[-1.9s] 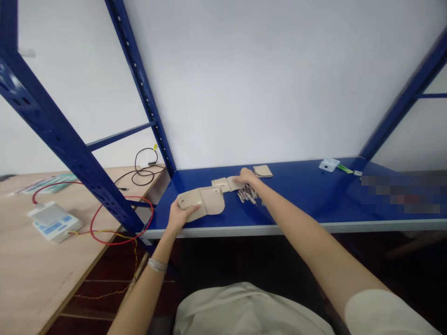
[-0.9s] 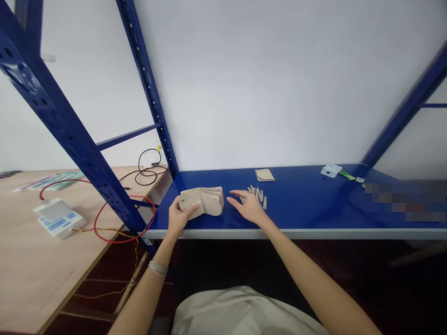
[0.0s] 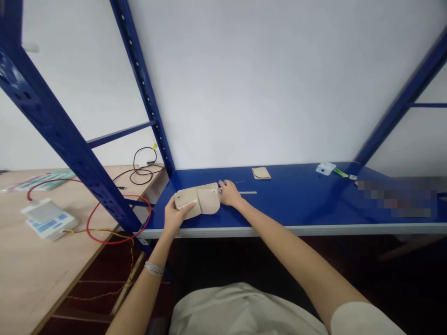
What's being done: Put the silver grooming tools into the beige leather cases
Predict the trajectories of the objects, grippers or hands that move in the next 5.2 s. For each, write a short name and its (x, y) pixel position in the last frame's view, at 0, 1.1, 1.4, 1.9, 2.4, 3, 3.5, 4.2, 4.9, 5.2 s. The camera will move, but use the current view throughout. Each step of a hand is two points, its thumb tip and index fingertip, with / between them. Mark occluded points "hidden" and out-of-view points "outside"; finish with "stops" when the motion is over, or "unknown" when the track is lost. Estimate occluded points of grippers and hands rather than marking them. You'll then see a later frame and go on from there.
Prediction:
beige leather case: (198, 199) (187, 195) (187, 194) (182, 193) (211, 201) (226, 211) (227, 211) (226, 211) (225, 203) (237, 183)
stack of beige leather cases: (199, 202) (189, 197) (188, 196) (185, 195) (211, 205) (226, 213) (227, 214) (226, 215) (225, 208) (230, 200)
left hand: (196, 202)/(187, 194) (185, 197)/(177, 193) (185, 198)/(176, 193) (181, 196)/(174, 193) (206, 199)/(197, 192) (223, 210)/(223, 197) (224, 213)/(224, 202) (220, 205)/(222, 196) (208, 195)/(213, 193) (209, 197)/(209, 192)
right hand: (217, 191)/(220, 182) (216, 190)/(223, 179) (212, 188)/(213, 180) (232, 195)/(232, 191) unknown

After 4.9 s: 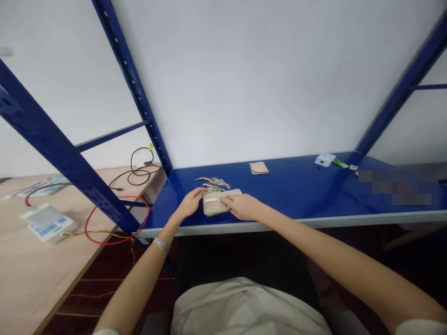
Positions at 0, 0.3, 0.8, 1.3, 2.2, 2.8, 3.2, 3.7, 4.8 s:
beige leather case: (221, 200) (233, 179) (224, 196) (238, 180) (225, 199) (225, 204) (223, 201) (229, 204) (227, 201)
stack of beige leather cases: (221, 205) (227, 197) (224, 203) (242, 182) (225, 205) (225, 209) (224, 207) (229, 208) (229, 205)
left hand: (204, 193)/(209, 190) (205, 194)/(205, 190) (213, 199)/(213, 190) (220, 187)/(219, 182) (212, 188)/(215, 191) (214, 198)/(213, 196) (201, 194)/(202, 188) (204, 195)/(205, 193) (208, 188)/(208, 186)
right hand: (230, 207)/(220, 199) (240, 187)/(237, 189) (232, 204)/(225, 195) (242, 192)/(242, 196) (235, 212)/(222, 198) (224, 211)/(223, 200) (225, 213)/(220, 202) (228, 219)/(227, 208) (223, 193)/(223, 184)

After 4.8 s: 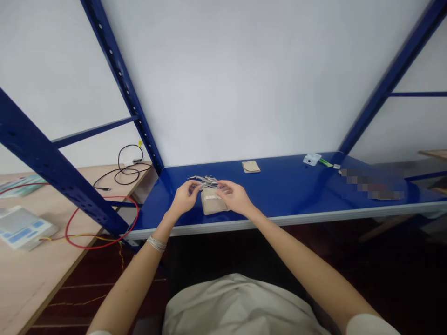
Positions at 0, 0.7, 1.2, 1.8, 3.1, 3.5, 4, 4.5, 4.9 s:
left hand: (200, 187)/(200, 186) (210, 198)/(204, 192) (204, 193)/(203, 191) (193, 179)/(195, 178) (203, 181)/(202, 181) (208, 190)/(202, 185) (213, 200)/(203, 194) (210, 202)/(204, 196) (209, 200)/(206, 196)
right hand: (216, 192)/(215, 183) (225, 181)/(226, 180) (225, 178)/(225, 178) (226, 180)/(224, 178) (219, 183)/(219, 182) (218, 186)/(218, 186) (215, 184)/(213, 182) (217, 183)/(214, 183) (204, 182)/(204, 181)

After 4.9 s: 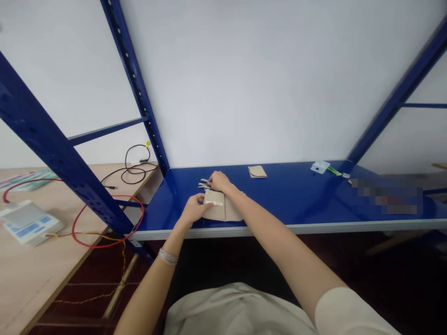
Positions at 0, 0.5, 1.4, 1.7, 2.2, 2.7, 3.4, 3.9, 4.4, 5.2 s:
beige leather case: (223, 206) (222, 202) (217, 207) (216, 204) (213, 197) (213, 199) (201, 211) (206, 210) (205, 214) (204, 219)
silver nail clipper: hidden (216, 181) (214, 191) (212, 190) (210, 191) (210, 194) (202, 199) (207, 199) (205, 201) (207, 206)
silver nail clipper: hidden hidden hidden hidden hidden hidden (224, 182) (216, 182) (209, 194) (206, 199)
left hand: (215, 204)/(211, 199) (213, 196)/(207, 189) (211, 196)/(205, 189) (211, 196)/(207, 188) (210, 197)/(206, 186) (210, 198)/(206, 188) (200, 199)/(197, 189) (205, 198)/(202, 191) (204, 193)/(202, 192) (206, 197)/(205, 195)
right hand: (209, 185)/(208, 184) (215, 180)/(216, 177) (211, 191)/(214, 185) (212, 188)/(213, 186) (212, 185)/(213, 187) (211, 189)/(212, 188) (223, 182)/(223, 181) (214, 184)/(214, 177) (210, 193)/(210, 193) (209, 193)/(207, 196)

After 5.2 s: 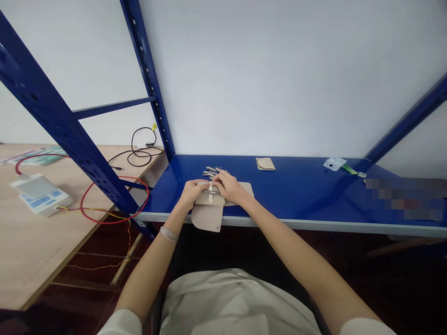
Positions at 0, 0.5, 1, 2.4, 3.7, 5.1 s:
beige leather case: (208, 207) (212, 206) (211, 205) (201, 201) (204, 205) (213, 167)
silver nail clipper: (212, 194) (213, 193) (212, 191) (202, 188) (205, 190) (213, 159)
silver nail clipper: (212, 187) (212, 188) (211, 185) (201, 184) (205, 187) (213, 157)
small silver nail clipper: hidden hidden hidden (208, 179) (205, 183) (214, 154)
left hand: (211, 185)/(210, 183) (211, 186)/(211, 183) (211, 184)/(210, 182) (200, 180)/(198, 178) (205, 187)/(204, 181) (214, 152)/(212, 154)
right hand: (214, 181)/(213, 184) (216, 186)/(210, 188) (213, 177)/(212, 176) (214, 179)/(210, 179) (213, 186)/(206, 188) (231, 169)/(233, 168)

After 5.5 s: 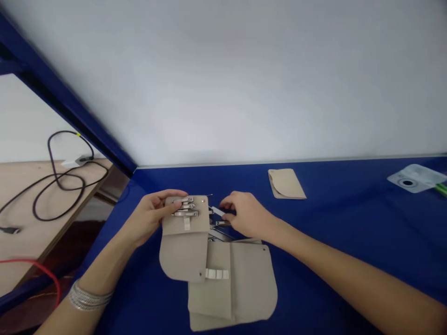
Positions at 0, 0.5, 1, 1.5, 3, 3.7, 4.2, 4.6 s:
beige leather case: (185, 236) (193, 224) (195, 225) (199, 231) (187, 217) (188, 219) (190, 221) (191, 221)
silver nail clipper: (186, 213) (187, 205) (190, 206) (193, 208) (182, 196) (182, 199) (186, 201) (188, 202)
silver nail clipper: (186, 207) (186, 199) (188, 201) (191, 204) (180, 192) (181, 194) (185, 196) (186, 197)
small silver nail clipper: (186, 201) (184, 195) (186, 195) (189, 198) (179, 188) (179, 190) (183, 191) (185, 191)
flat silver nail file: (219, 212) (224, 212) (216, 206) (205, 212) (191, 199) (193, 202) (198, 204) (199, 205)
thin silver pick: hidden hidden hidden hidden (216, 189) (208, 201) (201, 210) (197, 211)
left hand: (185, 204)/(187, 195) (184, 198)/(183, 190) (187, 202)/(185, 189) (195, 213)/(191, 192) (183, 202)/(175, 179) (184, 205)/(178, 181) (188, 208)/(182, 183) (188, 207)/(183, 183)
right hand: (224, 217)/(221, 215) (237, 217)/(230, 215) (230, 205)/(223, 206) (222, 210)/(215, 207) (228, 184)/(226, 188) (218, 195)/(216, 192) (207, 208)/(210, 202) (206, 206)/(212, 200)

